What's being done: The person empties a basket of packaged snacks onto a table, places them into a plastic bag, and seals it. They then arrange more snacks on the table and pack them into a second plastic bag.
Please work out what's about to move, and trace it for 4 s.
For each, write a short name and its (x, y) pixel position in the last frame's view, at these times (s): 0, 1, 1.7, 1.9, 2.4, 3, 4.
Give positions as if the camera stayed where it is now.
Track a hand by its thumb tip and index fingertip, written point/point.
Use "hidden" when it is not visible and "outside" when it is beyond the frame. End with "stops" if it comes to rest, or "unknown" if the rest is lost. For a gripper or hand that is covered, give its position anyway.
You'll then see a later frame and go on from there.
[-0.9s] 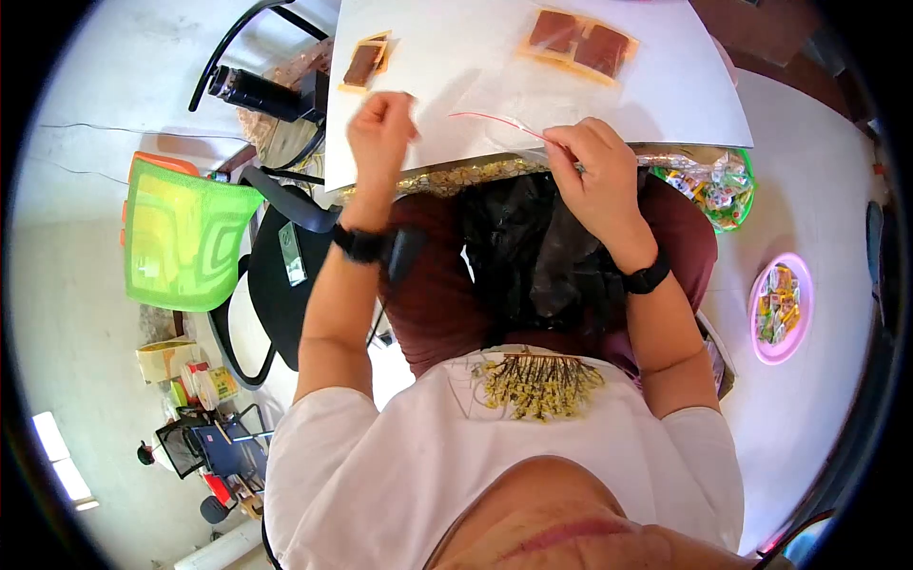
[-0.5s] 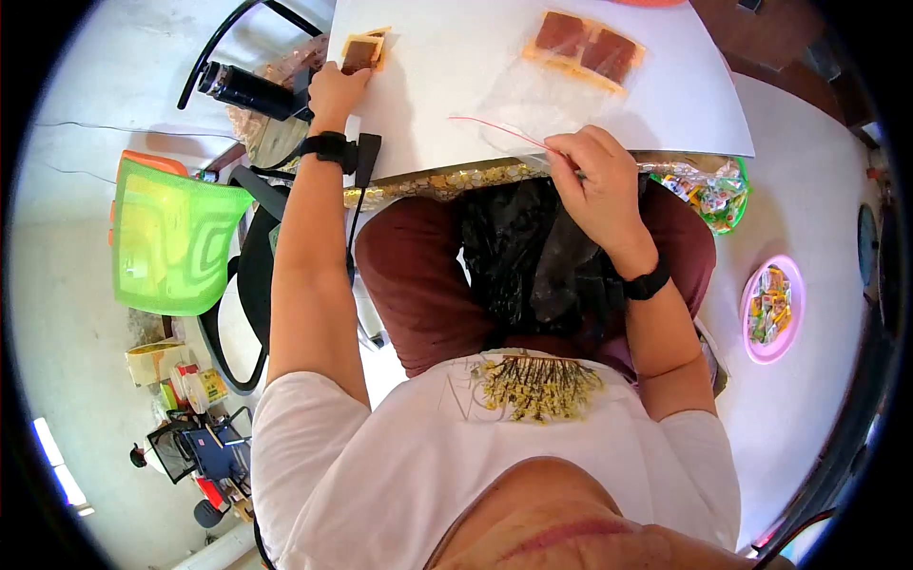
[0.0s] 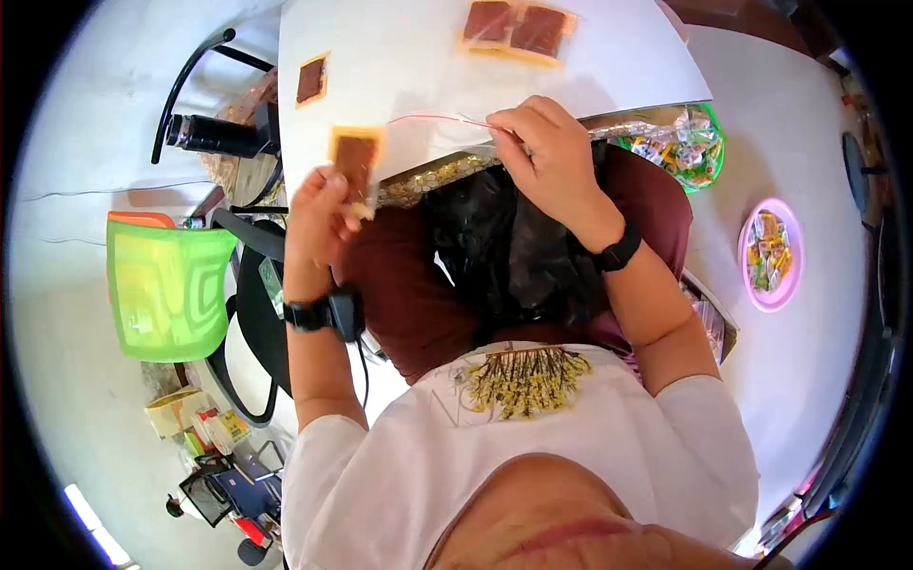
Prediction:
brown snack packet with yellow edges: (355, 167) (494, 26) stops
brown snack packet with yellow edges: (311, 80) (311, 80) (315, 74) (326, 91) (411, 179) (560, 29) (532, 64)
clear zip bag with red seal: (482, 74) (489, 71) (465, 71) (471, 76) (501, 76) (514, 66) (492, 105)
left hand: (349, 182)/(355, 180) (465, 90)/(480, 76) (328, 86)/(304, 94) (330, 114)/(304, 110) (393, 193)/(398, 179) (543, 48)/(546, 42) (420, 166)/(440, 144)
right hand: (495, 134)/(497, 127) (501, 136)/(501, 128) (487, 143)/(483, 135) (488, 143)/(486, 138) (498, 139)/(499, 135) (518, 135)/(517, 121) (532, 176)/(527, 168)

